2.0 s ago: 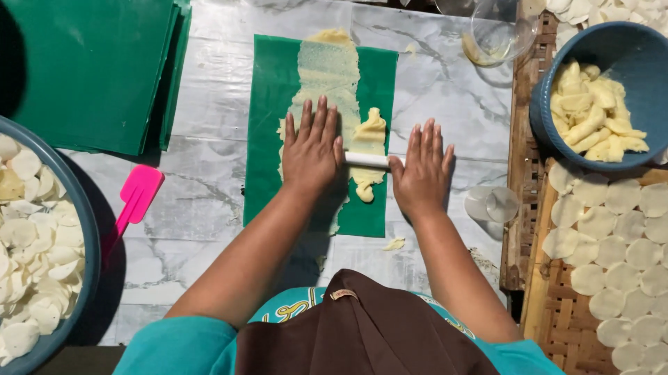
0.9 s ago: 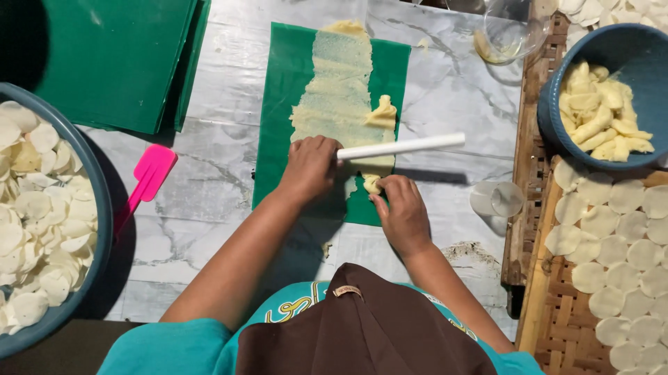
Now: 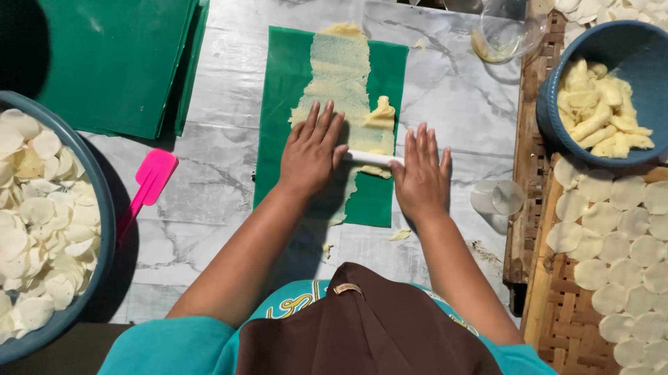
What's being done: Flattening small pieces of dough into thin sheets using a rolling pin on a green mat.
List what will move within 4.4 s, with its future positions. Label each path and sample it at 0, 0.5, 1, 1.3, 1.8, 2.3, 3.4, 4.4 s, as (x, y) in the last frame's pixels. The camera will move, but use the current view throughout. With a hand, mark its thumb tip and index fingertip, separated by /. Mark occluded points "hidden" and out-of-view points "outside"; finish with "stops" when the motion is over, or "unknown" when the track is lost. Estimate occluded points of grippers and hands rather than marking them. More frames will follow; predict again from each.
white rolling pin: (369, 158) (374, 171) (364, 195) (371, 175) (369, 140) (365, 162) (361, 210) (367, 136)
left hand: (348, 147)/(343, 116) (347, 128)/(340, 96) (336, 182)/(330, 151) (348, 158)/(342, 128) (342, 84)/(333, 49) (337, 150)/(331, 118) (328, 207)/(328, 188) (347, 108)/(333, 82)
right hand: (391, 160)/(408, 131) (410, 138)/(427, 116) (385, 204)/(402, 175) (402, 192)/(404, 170) (394, 108)/(415, 80) (391, 160)/(410, 133) (402, 222)/(396, 204) (387, 113)/(410, 86)

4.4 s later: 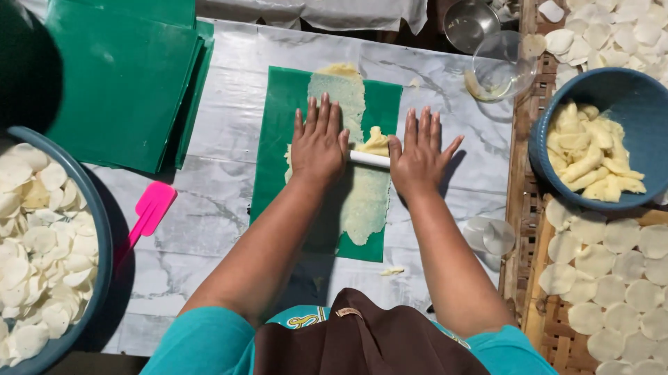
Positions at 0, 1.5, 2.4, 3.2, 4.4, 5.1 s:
white rolling pin: (368, 158) (370, 135) (375, 124) (377, 140) (378, 120) (378, 102)
left hand: (350, 131)/(336, 104) (341, 99)/(332, 65) (353, 73)/(340, 40) (346, 125)/(338, 94) (345, 108)/(339, 73) (348, 72)/(338, 34)
right hand: (389, 137)/(412, 111) (403, 106)/(425, 87) (403, 91)/(427, 62) (412, 153)/(408, 127) (409, 140)/(415, 109) (407, 90)/(428, 63)

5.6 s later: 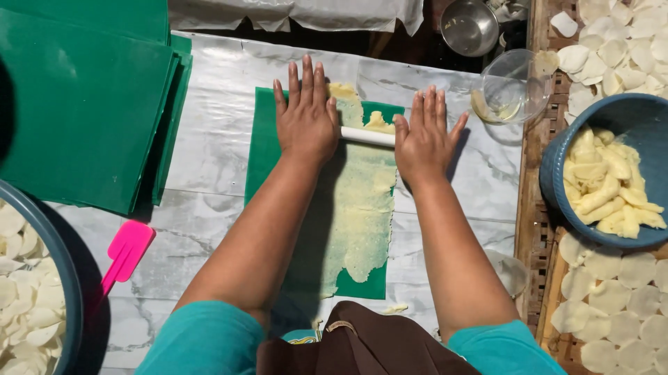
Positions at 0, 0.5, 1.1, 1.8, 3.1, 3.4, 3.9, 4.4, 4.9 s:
white rolling pin: (367, 136) (364, 137) (365, 127) (368, 107) (372, 130) (368, 115) (368, 119) (368, 99) (387, 69)
left hand: (331, 100)/(318, 63) (332, 113)/(318, 78) (336, 92)/(316, 53) (338, 48)/(314, 15) (344, 95)/(325, 53) (340, 65)/(320, 30) (343, 70)/(321, 33) (333, 34)/(302, 9) (258, 67)/(244, 33)
right hand: (398, 116)/(419, 92) (391, 130)/(416, 103) (387, 110)/(417, 75) (388, 71)/(392, 65) (409, 103)/(412, 85) (395, 89)/(408, 63) (388, 103)/(415, 72) (403, 60)/(413, 79) (435, 67)/(443, 94)

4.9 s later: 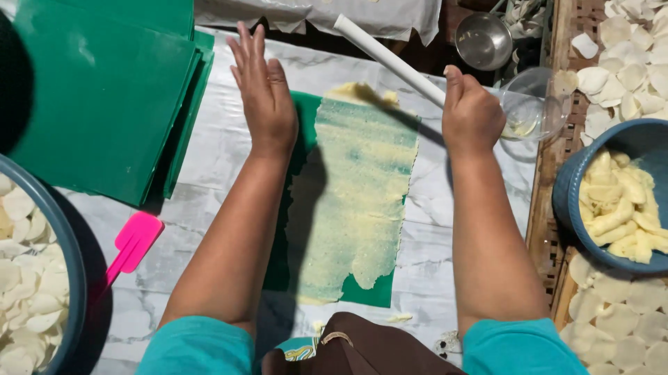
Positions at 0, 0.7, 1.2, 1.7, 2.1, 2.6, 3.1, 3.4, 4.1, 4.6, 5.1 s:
white rolling pin: (402, 70) (367, 222) (367, 246) (360, 260) (361, 266) (362, 291) (364, 309) (359, 310) (369, 257) (359, 299) (398, 261)
left hand: (273, 62)/(260, 27) (341, 179)/(323, 142) (335, 206)/(322, 173) (330, 235)/(321, 202) (329, 246)/(316, 212) (338, 283)/(331, 249) (334, 305)/(332, 273) (332, 311)/(331, 295) (352, 225)/(341, 195) (321, 295)/(319, 264) (308, 266)/(308, 274)
right hand: (452, 70)/(457, 98) (397, 197)/(412, 166) (409, 207)/(437, 185) (390, 247)/(407, 218) (388, 253)/(415, 226) (379, 291)/(404, 261) (403, 262)/(405, 253) (392, 297)/(398, 293) (395, 242)/(410, 216) (379, 316)/(383, 292) (414, 310)/(417, 292)

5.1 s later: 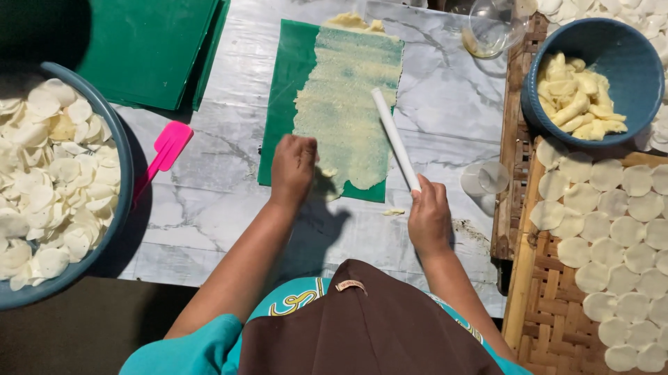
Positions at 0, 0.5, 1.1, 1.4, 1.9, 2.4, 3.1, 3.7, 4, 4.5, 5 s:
white rolling pin: (399, 148) (344, 171) (339, 207) (338, 204) (340, 200) (340, 196) (301, 169) (286, 120) (304, 117) (296, 110) (291, 114)
oblong piece of yellow dough: hidden hidden hidden hidden (602, 81) (647, 37) (342, 102) (270, 86) stops
left hand: (316, 140)/(316, 160) (316, 146)/(302, 120) (296, 214)/(301, 198) (296, 211)/(302, 199) (294, 210)/(302, 197) (296, 205)/(301, 195) (282, 201)/(286, 188) (251, 153)/(248, 135) (274, 126)/(279, 107) (268, 109)/(269, 84) (260, 114)/(258, 85)
right hand: (415, 192)/(418, 177) (358, 183)/(370, 149) (562, 123)/(564, 119) (615, 85)/(620, 82) (579, 91)/(594, 97) (653, 55)/(650, 38) (353, 98)/(353, 85) (375, 110)/(372, 92) (331, 135)/(322, 104) (319, 114)/(323, 88) (317, 129)/(319, 102)

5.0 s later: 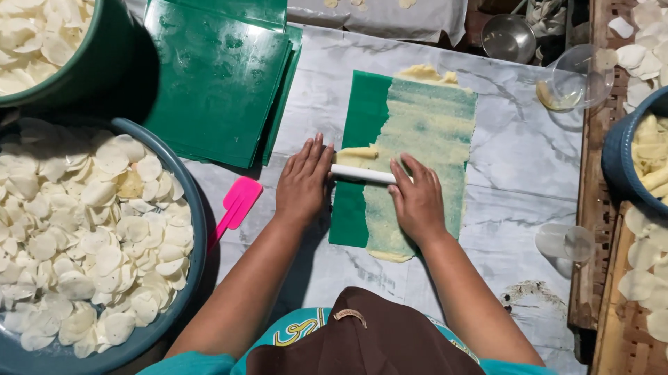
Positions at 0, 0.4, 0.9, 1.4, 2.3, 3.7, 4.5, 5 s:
white rolling pin: (363, 174) (368, 150) (367, 153) (367, 175) (369, 188) (361, 171) (376, 108) (384, 144)
left hand: (331, 174)/(330, 146) (337, 142)/(334, 117) (338, 121)/(329, 94) (333, 155)/(323, 131) (335, 198)/(328, 170) (329, 162)/(324, 137) (351, 57)/(335, 26) (348, 116)/(336, 88)
right hand: (388, 188)/(392, 162) (399, 165)/(397, 140) (392, 130)/(410, 107) (396, 165)/(413, 141) (393, 202)/(397, 178) (394, 185)/(390, 165) (398, 65)/(429, 34) (419, 112)/(437, 82)

